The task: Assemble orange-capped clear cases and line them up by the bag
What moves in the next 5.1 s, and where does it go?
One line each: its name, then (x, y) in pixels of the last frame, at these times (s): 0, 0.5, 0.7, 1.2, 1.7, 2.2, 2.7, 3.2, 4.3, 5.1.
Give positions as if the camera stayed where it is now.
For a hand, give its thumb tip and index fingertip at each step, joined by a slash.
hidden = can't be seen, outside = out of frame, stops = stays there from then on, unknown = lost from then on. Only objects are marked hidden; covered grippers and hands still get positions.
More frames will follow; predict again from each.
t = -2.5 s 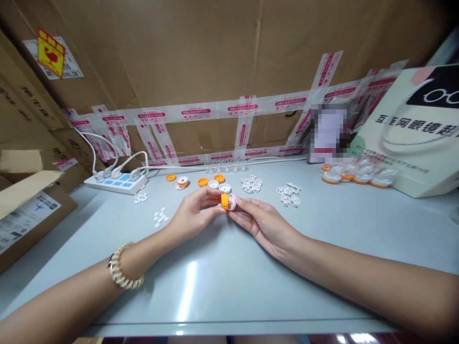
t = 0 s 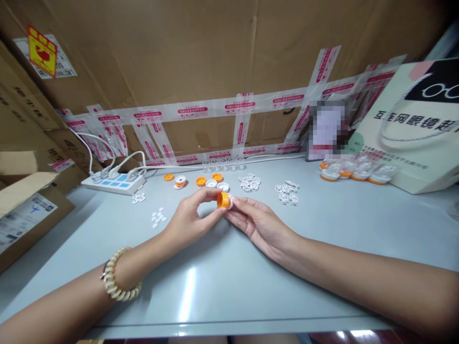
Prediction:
orange round cap: (223, 201) (201, 212) (200, 211) (200, 212) (200, 213) (200, 214) hidden hidden hidden (202, 207)
white round gear base: (229, 202) (227, 200) (224, 202) (218, 216) (220, 220) (219, 223) stops
left hand: (223, 210)/(225, 197) (203, 217)/(205, 214) (214, 215)/(215, 200) (221, 220)/(223, 220) (222, 228)/(224, 218) (218, 232)/(218, 218) (216, 227)/(218, 227) (213, 228)/(213, 233) (212, 235)/(220, 241) (199, 217)/(207, 206)
right hand: (231, 198)/(231, 199) (233, 196)/(227, 197) (230, 199)/(224, 201) (222, 212)/(217, 214) (219, 216)/(220, 216) (225, 232)/(213, 214) (216, 239)/(224, 224) (217, 236)/(220, 226) (218, 239)/(224, 225) (222, 233)/(217, 223)

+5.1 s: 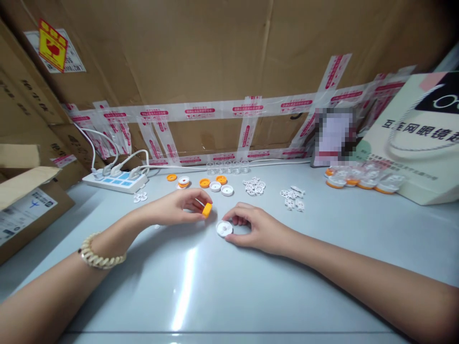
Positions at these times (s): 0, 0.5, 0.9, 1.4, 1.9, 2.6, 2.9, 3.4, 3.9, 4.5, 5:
orange round cap: (207, 209) (214, 217) (216, 221) (220, 225) (222, 229) (223, 230) (222, 229) (225, 223) (222, 209) (221, 212) (212, 221)
white round gear base: (224, 228) (224, 228) (224, 228) (224, 230) (225, 233) (226, 230) (227, 229) (228, 226) (226, 213) (226, 216) (216, 227)
left hand: (205, 219)/(212, 209) (211, 227)/(218, 214) (213, 229)/(222, 218) (216, 230)/(225, 226) (214, 227)/(232, 231) (210, 225)/(219, 237) (220, 235)/(228, 235) (221, 231)/(231, 226) (224, 218)/(231, 207) (220, 216)/(230, 205) (215, 228)/(223, 220)
right hand: (228, 237)/(223, 227) (222, 237)/(231, 227) (219, 238)/(232, 227) (220, 239)/(232, 228) (220, 242)/(231, 228) (226, 237)/(228, 230) (230, 236)/(225, 228) (226, 231)/(226, 218) (231, 209)/(223, 210) (230, 207)/(223, 208) (249, 190)/(249, 195)

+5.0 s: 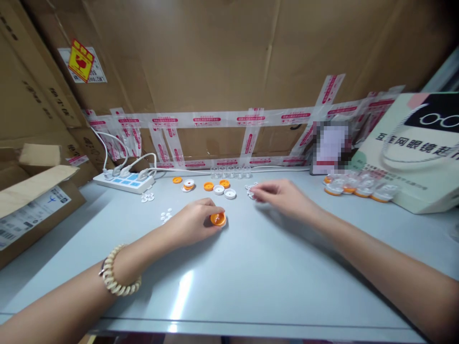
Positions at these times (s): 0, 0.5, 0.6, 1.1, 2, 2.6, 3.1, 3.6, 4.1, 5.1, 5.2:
white lens basket frame: hidden hidden hidden (226, 192) (219, 195) (225, 206) (230, 216) (227, 213) (227, 209) (229, 212) (229, 212)
white lattice basket cover: hidden hidden hidden hidden hidden (247, 192) (231, 214) (229, 211) (228, 207) (231, 211) (232, 211)
left hand: (220, 226)/(228, 219) (220, 228)/(229, 214) (222, 229)/(228, 214) (223, 206)/(223, 196) (212, 198)/(214, 203) (218, 207)/(219, 211) (224, 216)/(227, 223) (225, 214)/(228, 219) (222, 210)/(225, 215) (221, 214)/(224, 216) (220, 215)/(225, 216)
right hand: (252, 193)/(251, 197) (291, 196)/(298, 193) (289, 194)/(296, 192) (231, 186)/(234, 186) (255, 194)/(258, 193) (249, 190)/(249, 192) (244, 222)/(232, 230) (243, 219)/(226, 214) (234, 215)/(225, 205) (231, 217)/(225, 209) (233, 217)/(225, 210)

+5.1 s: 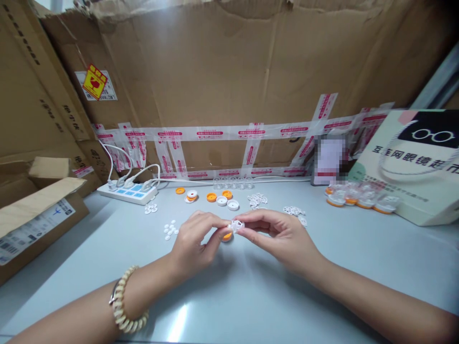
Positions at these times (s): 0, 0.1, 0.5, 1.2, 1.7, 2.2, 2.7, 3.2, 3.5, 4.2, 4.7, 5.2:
white lens basket frame: (236, 226) (236, 226) (239, 226) (239, 228) (243, 230) (243, 228) (235, 216) (232, 214) (233, 218) (235, 221) (236, 224) (238, 228)
white lattice basket cover: (239, 226) (239, 226) (242, 224) (241, 227) (244, 229) (243, 227) (236, 216) (234, 214) (235, 218) (236, 222) (236, 226) (239, 229)
white lattice basket cover: hidden hidden hidden hidden hidden hidden hidden (263, 211) (261, 215) (248, 211) (239, 222) (242, 226)
left hand: (228, 228)/(232, 231) (228, 229)/(232, 231) (229, 229)/(232, 232) (229, 232)/(233, 234) (231, 233)/(241, 232) (235, 231)/(237, 234) (231, 220)/(227, 225) (226, 219)/(226, 223) (228, 222)/(227, 227) (228, 225)/(230, 229) (230, 228)/(231, 234) (229, 230)/(232, 235)
right hand: (239, 232)/(233, 223) (240, 232)/(232, 224) (241, 234)/(235, 221) (238, 238)/(235, 231) (238, 237)/(241, 230) (241, 231)/(243, 231) (255, 206)/(253, 196) (261, 213)/(263, 212) (261, 219)/(256, 215) (244, 216)/(240, 208) (237, 228)/(233, 218) (237, 234)/(234, 224)

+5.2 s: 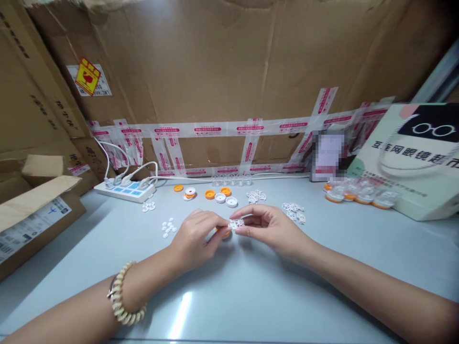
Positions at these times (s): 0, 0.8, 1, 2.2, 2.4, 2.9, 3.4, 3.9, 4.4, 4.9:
orange round cap: (225, 233) (225, 233) (225, 233) (227, 223) stops
white lens basket frame: (235, 225) (236, 227) (236, 226) (229, 215) (229, 215) (228, 218) stops
white lattice basket cover: (237, 226) (237, 229) (237, 228) (229, 216) (229, 216) (228, 219) stops
white lattice basket cover: (240, 223) (238, 226) (237, 224) (230, 213) (229, 213) (228, 216) stops
clear plastic cup: (249, 183) (249, 183) (249, 183) (249, 183) (249, 183) (249, 183) (249, 183) (247, 176) (228, 202) (226, 216)
left hand: (227, 227)/(229, 232) (235, 230)/(236, 226) (232, 228)/(234, 230) (235, 235)/(230, 219) (235, 234)/(230, 214) (233, 234)/(230, 216) (230, 230)/(230, 223) (227, 232)/(228, 222) (229, 232)/(225, 223) (229, 232)/(229, 222)
right hand: (234, 231)/(231, 221) (237, 233)/(238, 216) (235, 232)/(237, 221) (230, 218)/(225, 211) (229, 217)/(226, 213) (229, 221)/(231, 222) (247, 180)/(247, 178) (243, 180)/(245, 170) (227, 211)/(226, 199) (226, 220)/(221, 213)

